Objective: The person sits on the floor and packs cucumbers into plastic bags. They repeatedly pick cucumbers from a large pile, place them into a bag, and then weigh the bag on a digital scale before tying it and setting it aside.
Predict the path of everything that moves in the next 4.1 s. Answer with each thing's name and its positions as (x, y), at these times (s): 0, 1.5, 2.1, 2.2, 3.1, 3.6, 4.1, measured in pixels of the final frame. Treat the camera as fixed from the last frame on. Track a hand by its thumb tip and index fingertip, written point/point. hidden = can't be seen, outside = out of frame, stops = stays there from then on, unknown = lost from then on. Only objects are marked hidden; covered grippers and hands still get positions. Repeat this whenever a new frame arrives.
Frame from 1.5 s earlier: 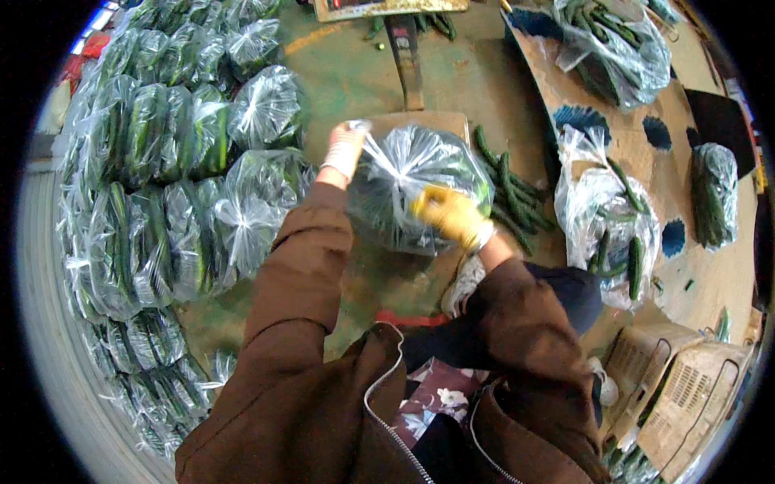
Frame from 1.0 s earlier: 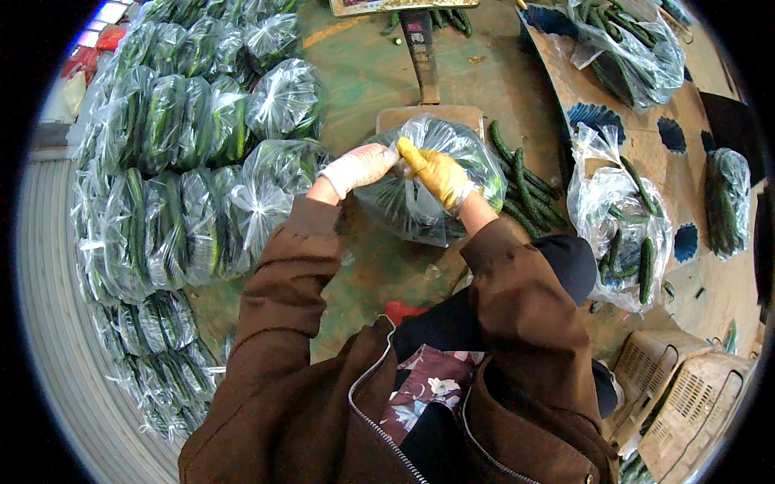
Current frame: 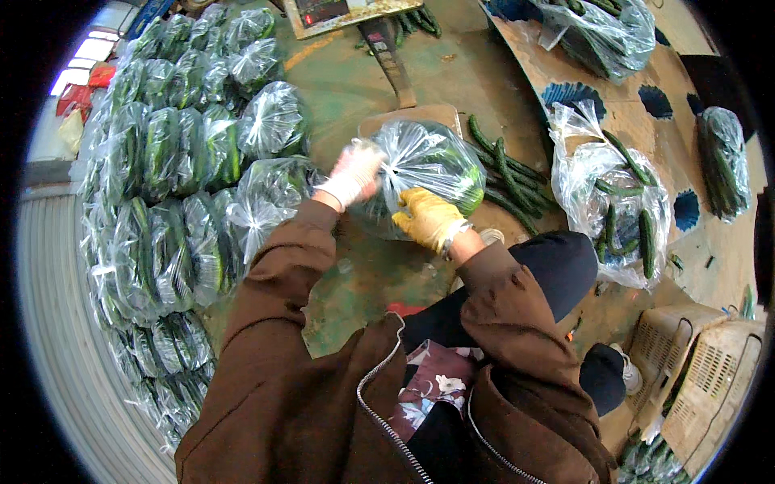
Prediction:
small knotted bag of cucumbers: (420, 175) (335, 185) (236, 115) (254, 123) (264, 123) stops
left hand: (376, 178)/(380, 157) (329, 155)/(323, 157) (230, 114)/(226, 117) (246, 129)/(240, 131) (428, 158)/(429, 154) (520, 360)/(524, 352) (508, 315)/(510, 307)
right hand: (395, 217)/(403, 202) (622, 336)/(616, 334) (610, 320)/(606, 319) (607, 322)/(602, 323) (574, 332)/(567, 336) (536, 475)/(540, 470) (520, 431)/(520, 434)

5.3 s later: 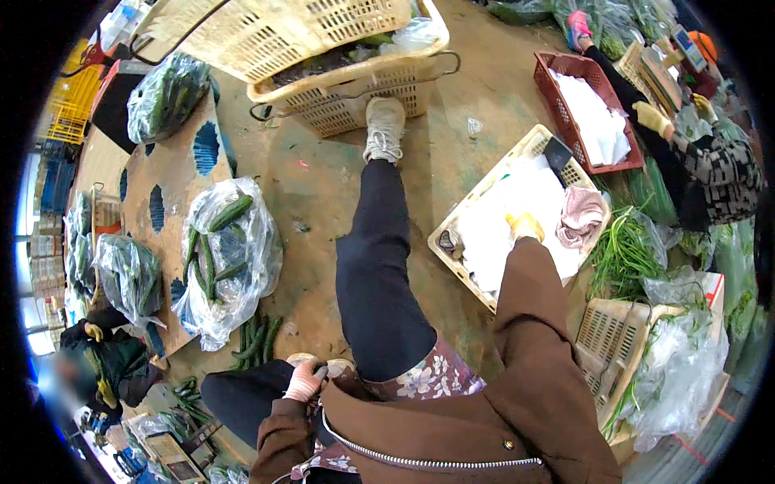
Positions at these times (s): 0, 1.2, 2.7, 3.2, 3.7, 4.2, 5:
small clear plastic bag: (509, 218) (255, 339) (275, 342) (266, 339) (295, 353) (262, 305) (274, 328)
left hand: (325, 368)/(324, 364) (251, 355)/(259, 338) (235, 359)/(234, 352) (216, 382)/(209, 378) (265, 343)/(262, 326) (247, 382)/(250, 378) (266, 345)/(267, 336)
right hand: (508, 217)/(523, 220) (272, 382)/(267, 369) (309, 323)/(313, 321) (360, 245)/(375, 245) (283, 327)/(259, 315) (366, 255)/(351, 252) (246, 215)/(243, 194)

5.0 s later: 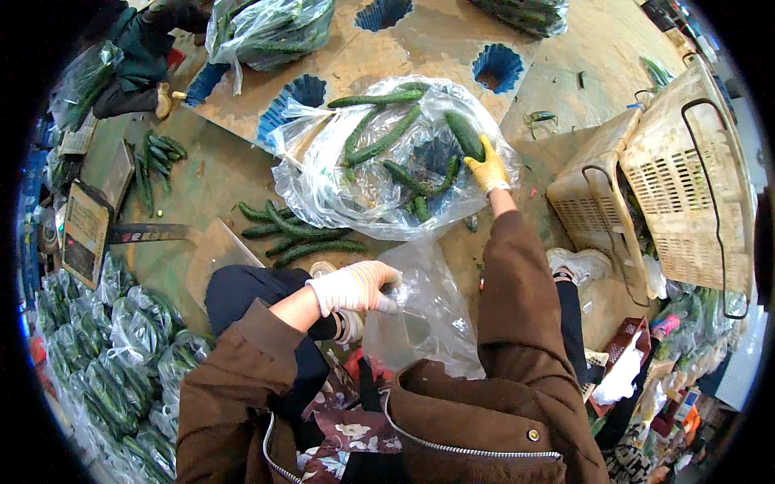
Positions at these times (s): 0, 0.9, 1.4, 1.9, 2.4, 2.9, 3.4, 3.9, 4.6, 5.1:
small clear plastic bag: (421, 309) (407, 327) (394, 301) (381, 276) (407, 299) (401, 305) (400, 280) (399, 270) (409, 295) (403, 304)
thick dark cucumber: (465, 136) (427, 305) (420, 302) (411, 298) (399, 293) (399, 293) hidden hidden hidden hidden
pair of long cucumbers: (381, 119) (381, 119) (377, 136) (387, 107) (497, 175) (397, 304) stops
long curved cucumber: (361, 131) (361, 131) (361, 131) (361, 131) (361, 131) (361, 131) (396, 108) (417, 101) (487, 130) hidden
left hand: (395, 311)/(392, 295) (384, 264)/(374, 267) (393, 311)/(395, 300) (390, 318)/(398, 309) (378, 256)/(380, 255) (384, 258)/(386, 258) (401, 286)/(395, 280) (390, 298)/(391, 284) (382, 261)/(377, 251) (388, 289)/(387, 278)
right hand: (464, 160)/(478, 142) (442, 309)/(445, 297) (395, 139)/(385, 136) (396, 101)/(389, 94) (491, 183)/(480, 158) (425, 263)/(417, 256) (427, 85)/(432, 80) (445, 102)/(440, 92) (483, 131)/(469, 122) (499, 189)/(526, 173)

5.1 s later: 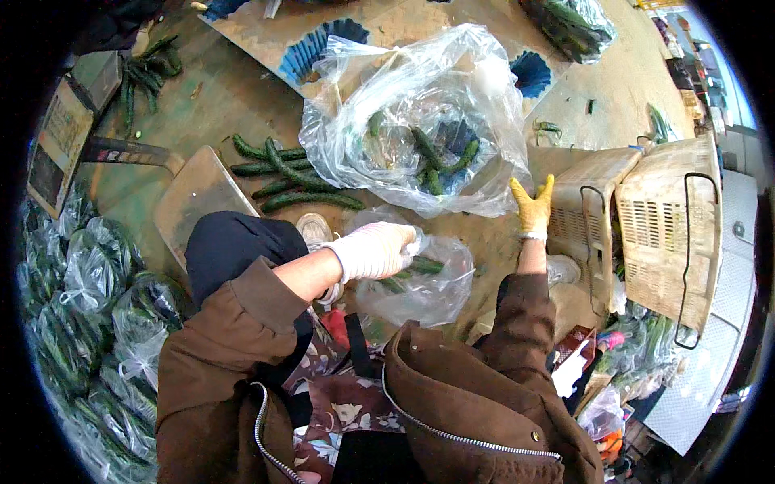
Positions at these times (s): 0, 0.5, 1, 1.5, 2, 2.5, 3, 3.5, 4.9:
small clear plastic bag: (418, 272) (398, 283) (405, 273) (399, 273) (390, 274) (397, 268) (395, 268) (395, 270) (402, 266)
large crumpled, nearly empty plastic bag: (418, 123) (391, 119) (430, 103) hidden (737, 218) hidden hidden hidden hidden
small plastic scrap: hidden hidden (467, 207) (467, 207) (467, 207) (467, 207) (487, 235) hidden hidden
left hand: (407, 255)/(404, 244) (398, 266)/(399, 255) (382, 273)/(388, 263) (399, 254)/(398, 247) (400, 267)/(402, 258) (387, 289)/(391, 279) (385, 295)/(386, 282) (390, 288)/(393, 280) (391, 242)/(394, 227)
right hand: (509, 183)/(535, 176) (407, 111)/(408, 112) (470, 112)/(471, 103) unknown

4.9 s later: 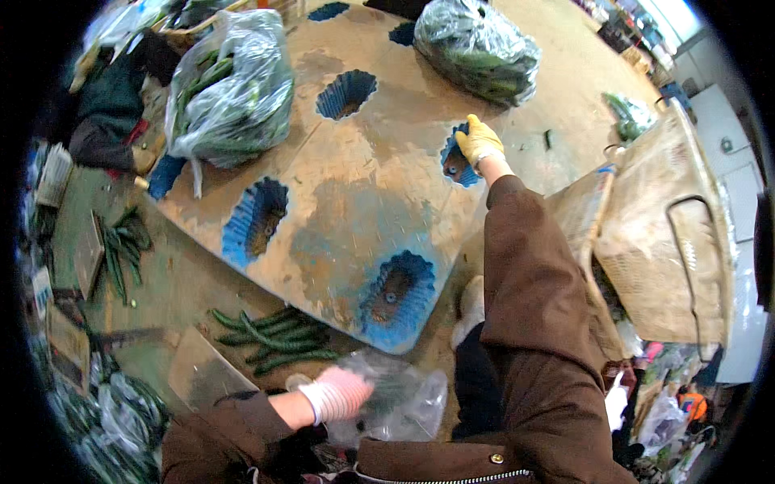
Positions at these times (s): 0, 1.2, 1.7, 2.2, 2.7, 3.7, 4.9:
small clear plastic bag: (394, 397) (359, 369) (396, 379) (379, 398) (388, 412) stops
large full bag of cucumbers: (477, 51) (460, 43) (461, 49) (433, 135) (344, 308) (412, 268) (362, 276)
orange and black utility knife: (461, 379) (461, 379) (461, 379) (461, 379) (461, 379) (477, 380) (615, 262)
left hand: (361, 401)/(362, 385) (336, 332)/(324, 313) (360, 388)/(361, 360) (384, 443)/(389, 431) (369, 416)/(368, 401) (357, 252)/(322, 241) (486, 395)/(485, 383)
right hand: (454, 138)/(466, 123) (469, 51)/(489, 51) (462, 77)/(472, 74) (427, 182)/(440, 177) (333, 360)/(357, 340) (477, 365)/(476, 363) (615, 253)/(620, 230)

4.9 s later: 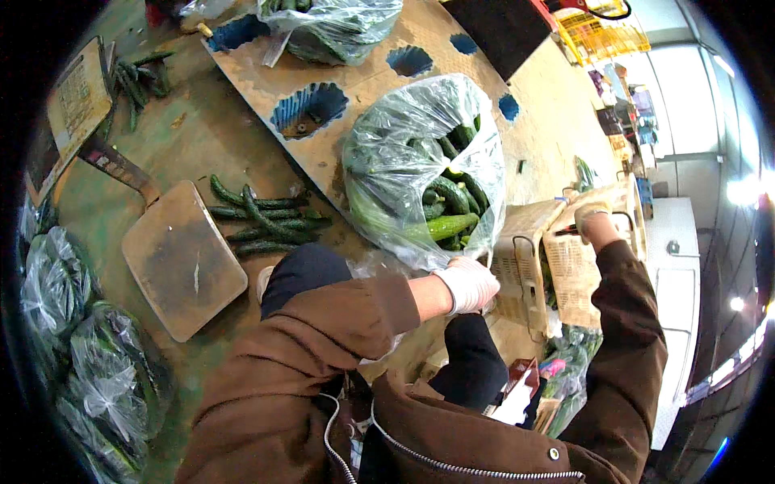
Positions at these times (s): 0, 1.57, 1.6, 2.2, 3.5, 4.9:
orange and black utility knife: (569, 227) (496, 192) (495, 206) (487, 297) (406, 287) hidden
large light green cucumber: (430, 227) (430, 227) (430, 227) (430, 227) (430, 227) (387, 214)
left hand: (485, 281)/(480, 277) (439, 207)/(425, 199) (429, 205)/(415, 197) (388, 162)/(391, 126) (367, 310)/(369, 303) (266, 225)/(256, 204)
right hand: (568, 227)/(574, 216) (495, 200)/(496, 189) (497, 208)/(498, 199) (487, 308)/(492, 291) (392, 288)/(401, 284) (393, 230)/(395, 214)

